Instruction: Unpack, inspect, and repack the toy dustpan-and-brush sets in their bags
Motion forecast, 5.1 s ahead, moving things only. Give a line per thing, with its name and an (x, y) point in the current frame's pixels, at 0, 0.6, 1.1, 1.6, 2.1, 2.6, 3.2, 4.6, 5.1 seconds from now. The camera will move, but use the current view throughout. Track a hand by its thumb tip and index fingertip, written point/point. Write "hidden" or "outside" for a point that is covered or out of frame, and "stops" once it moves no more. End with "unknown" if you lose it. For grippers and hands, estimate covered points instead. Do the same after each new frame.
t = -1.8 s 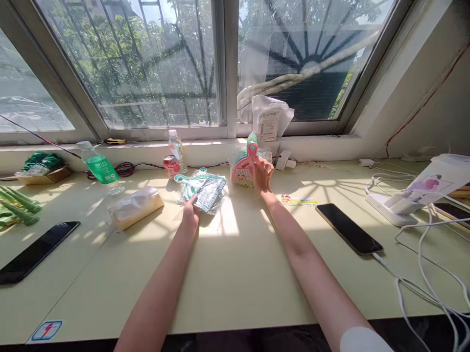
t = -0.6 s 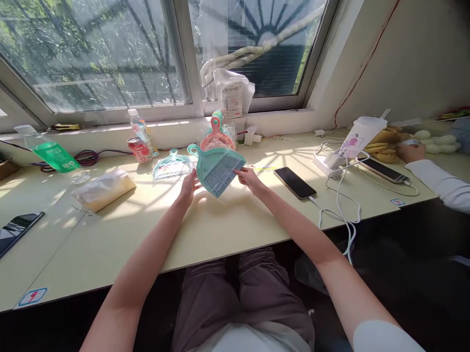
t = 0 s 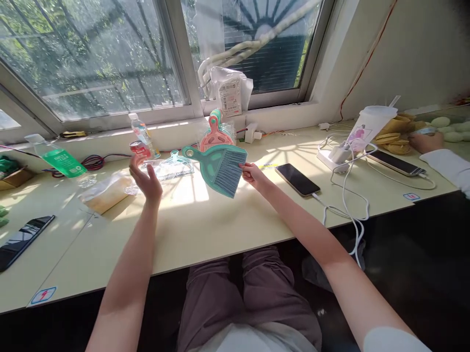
teal toy dustpan: (219, 166) (230, 184) (210, 192) (206, 195) (205, 194) (244, 197) (244, 200) (218, 176) (209, 178)
teal toy brush: (222, 169) (223, 191) (248, 176) (247, 195) (249, 195) (245, 198) (247, 201) (219, 176) (211, 179)
yellow printed label card: (267, 166) (267, 166) (267, 166) (267, 166) (267, 166) (267, 166) (267, 166) (252, 171) (237, 178)
left hand: (149, 164)/(140, 156) (217, 176)/(219, 176) (195, 181)/(191, 186) (194, 183)/(185, 193) (184, 182)/(182, 191) (222, 193)/(220, 193) (217, 193)/(226, 192) (213, 182)/(209, 179) (198, 176)/(199, 177)
right hand: (235, 165)/(241, 166) (218, 182)/(221, 179) (243, 164)/(245, 166) (239, 190)/(239, 185) (240, 193)/(241, 188) (234, 188)/(236, 184) (232, 194)/(235, 190) (247, 172)/(249, 171) unknown

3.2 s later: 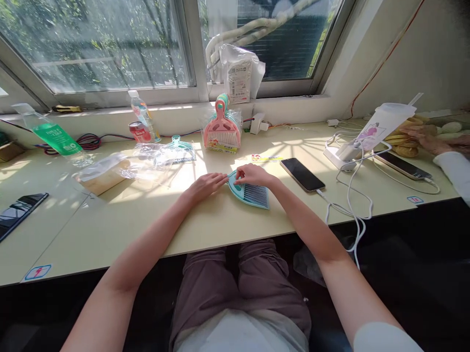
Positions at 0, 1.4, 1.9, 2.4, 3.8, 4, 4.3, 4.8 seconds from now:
teal toy dustpan: (247, 191) (222, 164) (211, 165) (216, 167) (222, 161) (223, 162) (224, 155) (219, 166)
teal toy brush: (249, 192) (223, 164) (214, 167) (214, 168) (220, 160) (221, 161) (224, 154) (217, 165)
clear plastic bag: (145, 160) (145, 160) (145, 160) (145, 160) (145, 160) (145, 160) (150, 161) (171, 168)
yellow printed label card: (267, 158) (256, 162) (241, 168) (219, 176) (228, 166) (230, 167) (233, 161) (226, 169)
left hand: (220, 182)/(228, 181) (216, 169)/(212, 167) (201, 163)/(202, 163) (206, 157)/(212, 160) (220, 174)/(215, 157) (222, 175)/(219, 160) (181, 155)/(179, 145) (185, 174)/(184, 173)
right hand: (235, 184)/(238, 180) (251, 163)/(253, 162) unknown

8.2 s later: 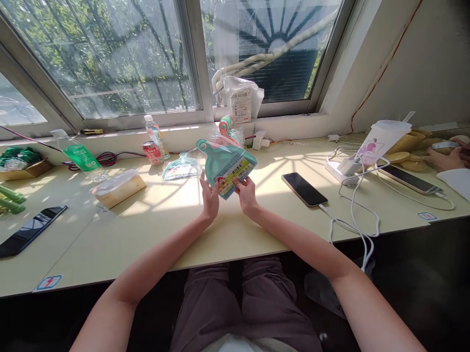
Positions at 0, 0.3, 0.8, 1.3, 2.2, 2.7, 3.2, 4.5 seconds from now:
teal toy dustpan: (227, 166) (221, 168) (218, 171) (213, 178) (208, 180) (216, 173) (226, 162) (222, 160)
teal toy brush: (226, 164) (220, 166) (217, 169) (212, 176) (209, 177) (216, 169) (224, 159) (220, 157)
clear plastic bag: (224, 154) (219, 155) (213, 167) (209, 175) (203, 175) (210, 163) (220, 151) (218, 149)
yellow printed label card: (234, 175) (228, 178) (220, 177) (215, 183) (213, 183) (222, 176) (231, 169) (228, 167)
left hand: (218, 178)/(205, 167) (211, 177)/(200, 171) (213, 177)/(210, 163) (203, 182)/(212, 168) (205, 178)/(210, 172) (213, 177)/(220, 172) (213, 172)/(213, 160) (214, 174)/(219, 165)
right hand: (232, 177)/(236, 175) (228, 178)/(232, 176) (216, 178)/(221, 178) unknown

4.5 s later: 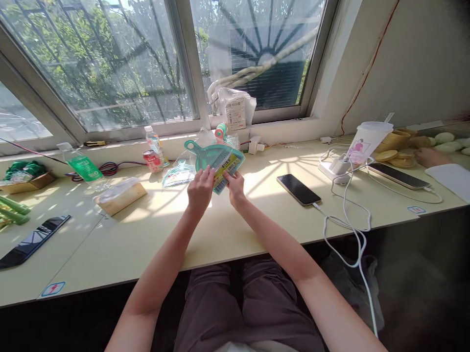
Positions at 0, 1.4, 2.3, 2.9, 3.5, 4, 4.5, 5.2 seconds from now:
teal toy dustpan: (218, 164) (219, 161) (200, 173) (220, 162) (219, 163) (217, 163) (205, 171) (215, 178)
teal toy brush: (217, 161) (218, 159) (199, 172) (219, 160) (219, 161) (217, 162) (204, 171) (214, 176)
clear plastic bag: (214, 154) (219, 156) (199, 169) (219, 159) (219, 161) (217, 162) (205, 171) (215, 178)
yellow printed label card: (225, 171) (225, 169) (208, 180) (225, 169) (226, 170) (222, 171) (209, 179) (217, 184)
left hand: (211, 178)/(216, 169) (217, 173)/(217, 167) (189, 171)/(206, 167) (218, 177)/(213, 174) (218, 177)/(213, 174) (214, 178)/(211, 173) (198, 183)/(198, 179) (209, 187)/(212, 187)
right hand: (223, 170)/(226, 169) (226, 170)/(228, 165) (208, 179)/(211, 176) (227, 171)/(228, 164) (228, 170)/(228, 167) (228, 169)/(230, 175) (229, 175)/(223, 172) (232, 175)/(231, 177)

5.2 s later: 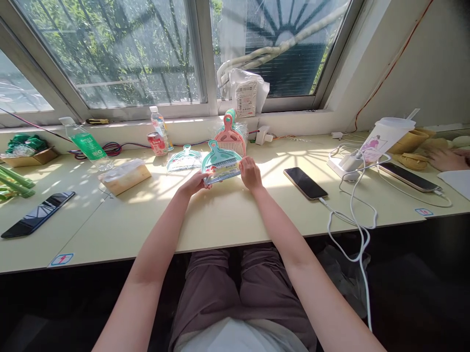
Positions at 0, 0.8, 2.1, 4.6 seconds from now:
teal toy dustpan: (221, 165) (224, 158) (183, 159) (184, 154)
teal toy brush: (220, 163) (224, 157) (183, 158) (184, 153)
clear plastic bag: (221, 165) (224, 158) (183, 159) (184, 154)
yellow printed label card: (222, 172) (224, 166) (184, 165) (182, 159)
pink toy dustpan-and-brush set: (230, 139) (230, 139) (230, 139) (222, 171)
left hand: (215, 175)/(217, 174) (211, 165)/(219, 167) (169, 166)/(166, 168) unknown
right hand: (239, 164)/(237, 166) (237, 162)/(240, 161) (196, 165)/(196, 159) (242, 186)/(239, 173)

